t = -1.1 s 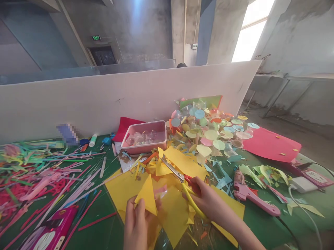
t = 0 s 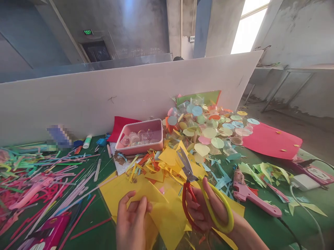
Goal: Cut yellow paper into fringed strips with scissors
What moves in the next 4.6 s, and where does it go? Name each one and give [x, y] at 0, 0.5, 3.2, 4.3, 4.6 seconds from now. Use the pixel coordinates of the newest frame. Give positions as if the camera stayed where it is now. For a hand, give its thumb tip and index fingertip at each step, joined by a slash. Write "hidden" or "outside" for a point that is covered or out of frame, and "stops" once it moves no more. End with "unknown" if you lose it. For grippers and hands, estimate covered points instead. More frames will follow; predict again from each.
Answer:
scissors with red and yellow handles: [194, 184] [185, 202] [207, 208] [196, 214] [196, 214]
small folded yellow paper: [147, 192] [145, 194] [166, 187] [169, 182] [168, 181]
left hand: [143, 194]/[135, 194] [142, 190]/[127, 188] [171, 192]/[156, 174] [171, 188]/[167, 190] [170, 187]/[167, 189]
right hand: [199, 176]/[194, 206] [187, 219]/[188, 224] [230, 209]/[218, 195] [198, 239]/[197, 240] [197, 242]/[196, 238]

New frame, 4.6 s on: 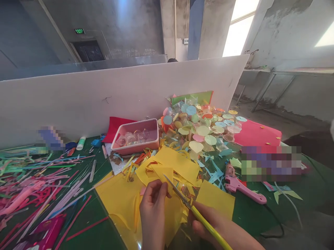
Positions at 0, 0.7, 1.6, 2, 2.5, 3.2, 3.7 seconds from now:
scissors with red and yellow handles: [190, 206] [185, 206] [182, 200] [185, 191] [183, 185] [182, 183] [179, 178]
small folded yellow paper: [164, 177] [166, 179] [160, 184] [153, 181] [144, 179] hidden hidden
left hand: [165, 182]/[163, 185] [166, 183]/[164, 186] [165, 187]/[163, 194] [159, 184]/[157, 186] [145, 181]/[133, 175] [152, 209]/[148, 195] [146, 206]/[148, 206]
right hand: [190, 228]/[191, 227] [182, 217]/[189, 224] [175, 208]/[187, 217] [178, 205]/[181, 207] [174, 188]/[182, 195] [174, 188]/[182, 198] [179, 186]/[184, 183]

